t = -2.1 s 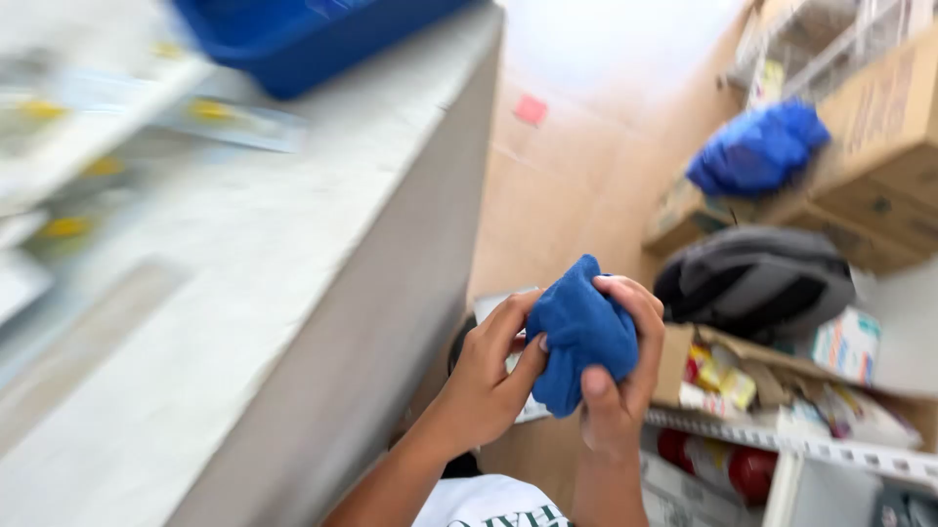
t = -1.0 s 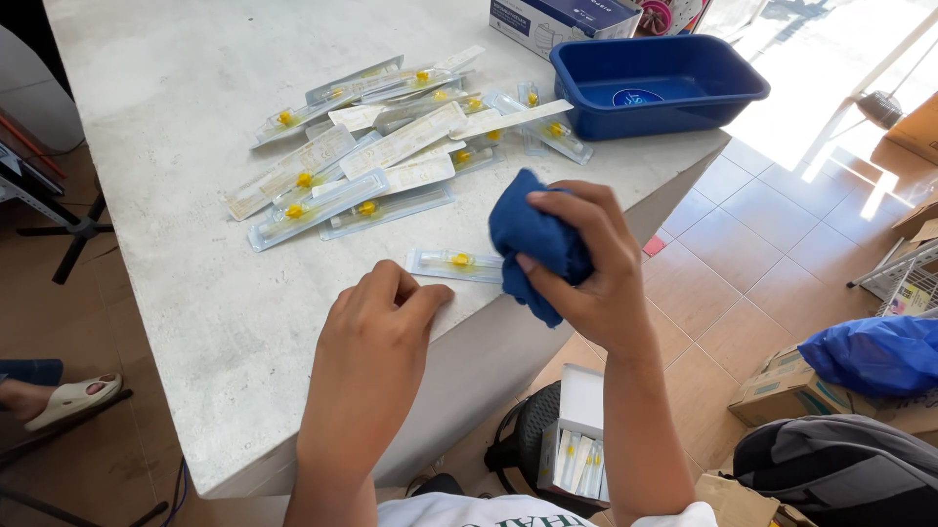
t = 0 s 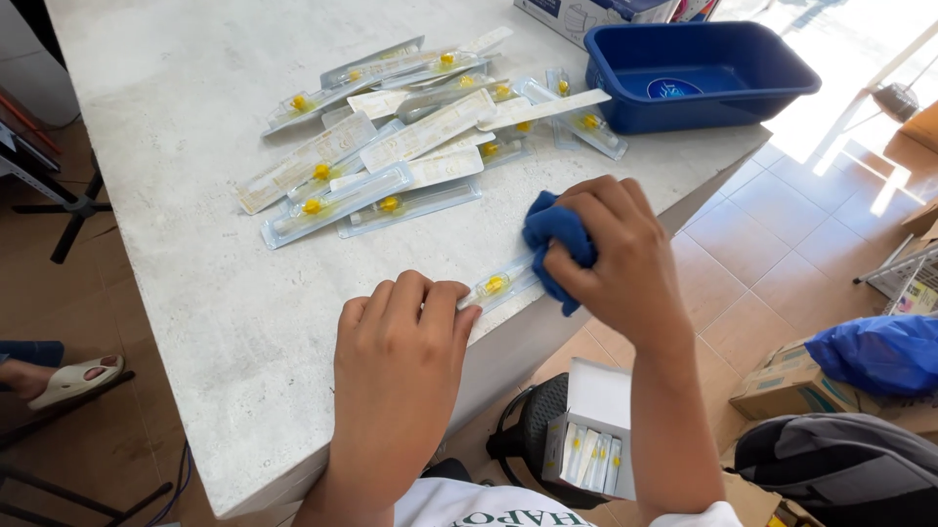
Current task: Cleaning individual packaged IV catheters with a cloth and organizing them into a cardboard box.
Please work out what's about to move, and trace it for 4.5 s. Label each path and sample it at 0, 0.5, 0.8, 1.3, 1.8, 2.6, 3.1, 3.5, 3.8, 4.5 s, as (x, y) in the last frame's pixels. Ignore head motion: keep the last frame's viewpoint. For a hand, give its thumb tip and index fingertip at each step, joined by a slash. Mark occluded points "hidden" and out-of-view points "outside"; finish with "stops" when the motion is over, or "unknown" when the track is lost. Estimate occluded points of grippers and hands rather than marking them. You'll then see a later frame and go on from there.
blue cloth: (557, 246) (521, 269) (638, 224) (585, 441) (773, 428) (747, 476) outside (674, 510) (733, 438) (700, 322)
packaged IV catheter with yellow cap: (501, 283) (488, 293) (532, 285) (616, 314) (632, 453) (641, 424) (609, 451) hidden hidden hidden
packaged IV catheter with yellow cap: (589, 124) (589, 124) (589, 124) (589, 124) (589, 124) hidden hidden hidden hidden (584, 147)
left hand: (471, 312)/(459, 299) (473, 319)/(465, 299) (485, 326)/(478, 312) (562, 383)/(587, 332) (619, 448)/(654, 427) (618, 432)/(630, 416) (607, 450)/(608, 451) (661, 447)/(680, 444) (719, 406)/(749, 400) (625, 200)/(629, 167)
right hand: (545, 247)/(552, 218) (507, 271)/(515, 240) (622, 230)/(644, 200) (565, 471)/(588, 439) (755, 439)/(793, 413) (743, 462)/(763, 464) (644, 521)/(659, 512) (671, 498)/(686, 491) (728, 432)/(752, 420) (698, 317)/(730, 292)

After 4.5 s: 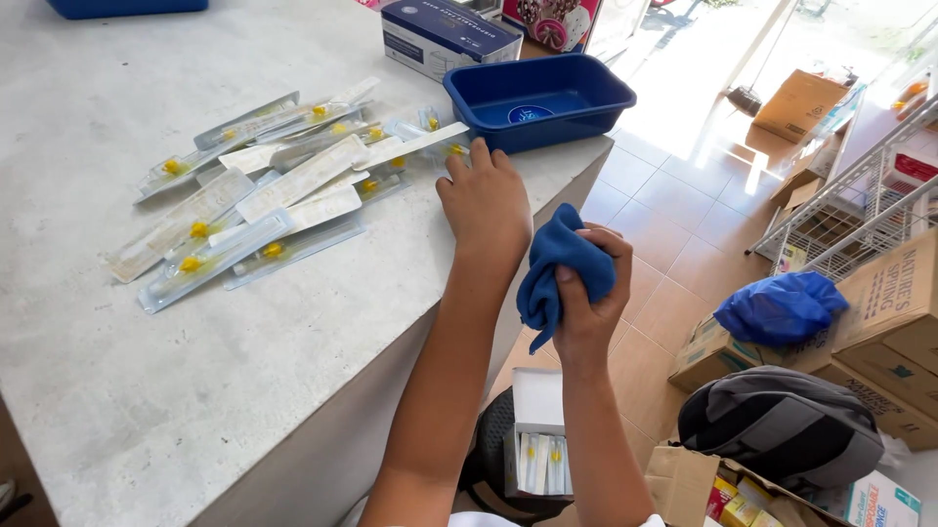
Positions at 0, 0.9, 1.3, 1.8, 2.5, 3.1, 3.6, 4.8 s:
blue cloth: (561, 272) (521, 310) (591, 307) (570, 400) (581, 396) (609, 408) (663, 401) (594, 402)
packaged IV catheter with yellow cap: (456, 151) (472, 229) (512, 365) (580, 360) (575, 343) (626, 364) (610, 364) (579, 326)
left hand: (498, 189)/(497, 159) (483, 297)/(464, 233) (504, 371)/(518, 329) (527, 398)/(552, 358) (540, 402)/(540, 352) (567, 406)/(580, 399) (547, 398)/(554, 374) (538, 368)/(552, 340)
right hand: (555, 267)/(580, 241) (509, 329)/(536, 270) (568, 307)/(611, 276) (542, 420)/(584, 384) (553, 403)/(600, 363) (607, 386)/(598, 349) (612, 413)/(608, 353) (608, 386)/(669, 380)

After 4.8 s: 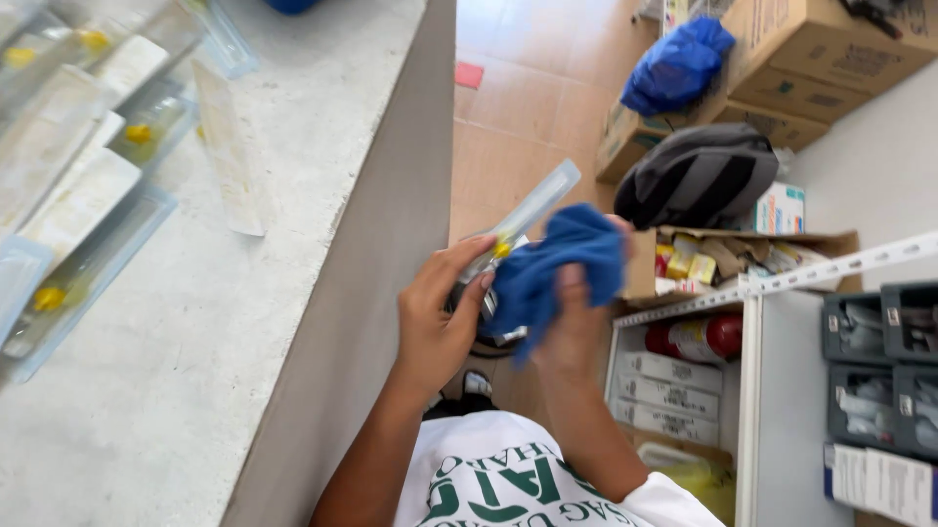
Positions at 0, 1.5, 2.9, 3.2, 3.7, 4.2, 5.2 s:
blue cloth: (557, 275) (602, 277) (529, 282) (527, 299) (502, 301) (539, 287) (550, 294)
packaged IV catheter with yellow cap: (523, 220) (533, 277) hidden hidden hidden hidden hidden
packaged IV catheter with yellow cap: (229, 149) hidden (522, 209) (534, 228) (547, 246) (587, 243) (552, 292)
left hand: (491, 271)/(494, 237) (529, 264)/(528, 244) (520, 343)/(510, 324) (516, 365)/(518, 334) (525, 377)/(516, 333) (562, 345)/(539, 319) (528, 352)/(510, 353)
right hand: (567, 256)/(621, 220) (585, 266)/(590, 250) (533, 322)/(501, 206) (513, 324)/(487, 242) (477, 340)/(476, 255) (512, 305)/(523, 240) (510, 300)/(543, 260)

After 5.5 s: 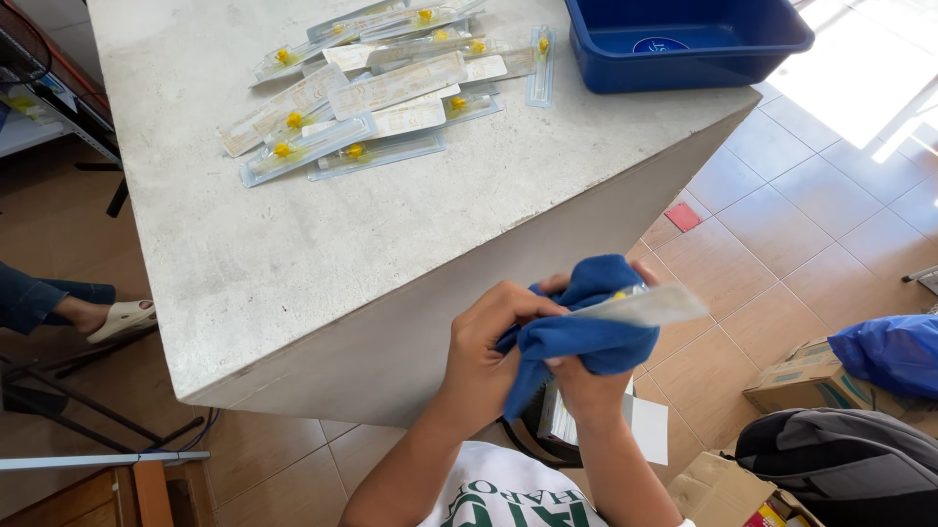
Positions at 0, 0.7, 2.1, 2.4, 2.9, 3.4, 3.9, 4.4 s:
blue cloth: (586, 329) (590, 340) (625, 342) (622, 344) (654, 361) (700, 436) (697, 479) (717, 498)
packaged IV catheter with yellow cap: (633, 307) (596, 321) (579, 324) (611, 309) (629, 365) (689, 415) (676, 460) (613, 412)
left hand: (565, 319)/(568, 313) (552, 335)/(554, 324) (521, 353)/(528, 340) (536, 355)/(550, 339) (596, 370)/(604, 360) (676, 419)/(661, 430) (671, 460)/(662, 471) (600, 424)/(601, 420)
right hand: (536, 358)/(634, 263) (574, 334)/(610, 294) (616, 355)/(645, 308) (612, 338)/(620, 312) (653, 350)/(663, 315) (690, 431)/(695, 419) (698, 462)/(703, 466) (719, 483)/(724, 484)

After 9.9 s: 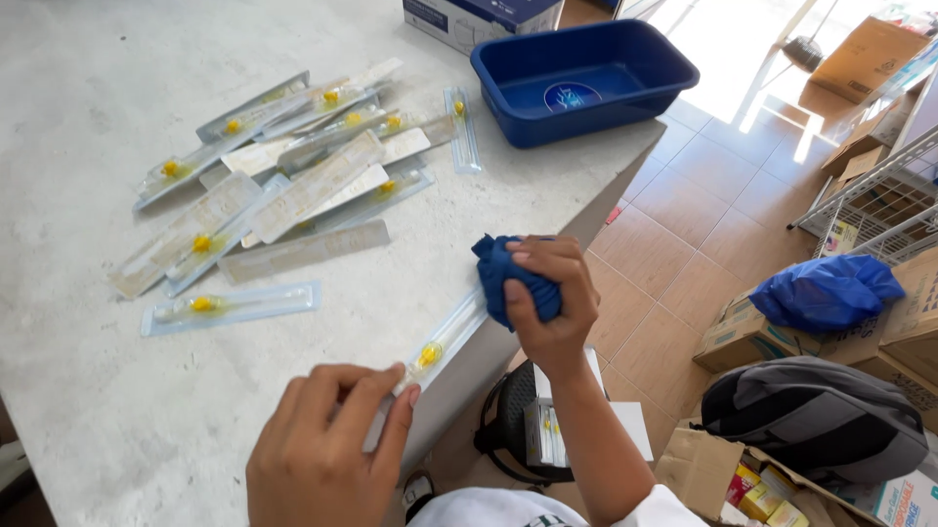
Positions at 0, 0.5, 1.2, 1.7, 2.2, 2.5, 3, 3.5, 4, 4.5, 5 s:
blue cloth: (516, 280) (595, 442) (711, 445) (735, 475) (707, 468) (680, 420) (665, 402) (703, 404) (909, 496) (754, 490) (716, 438)
packaged IV catheter with yellow cap: (447, 337) (573, 359) (664, 470) (581, 453) (586, 438) hidden hidden hidden hidden hidden hidden
packaged IV catheter with yellow cap: (462, 129) (462, 129) (462, 129) (462, 129) (462, 129) (462, 129) (462, 129) (456, 203) (855, 404) (742, 404) (630, 367)
left hand: (401, 398)/(393, 378) (555, 430)/(566, 409) (654, 495)/(636, 498) (561, 445)/(556, 448) (586, 418)/(593, 405) (644, 425)/(647, 400) (589, 272)/(560, 235) (531, 264)/(491, 260) (787, 490)/(785, 474) (694, 462)/(693, 441) (650, 441)/(620, 379)
right hand: (504, 281)/(520, 262) (574, 478)/(597, 447) (710, 418)/(713, 410) (750, 455)/(752, 450) (715, 446)/(715, 438) (693, 393)/(689, 385) (677, 381)/(679, 356) (713, 379)/(714, 353) outside (713, 487)/(775, 483) (672, 469)/(695, 459)

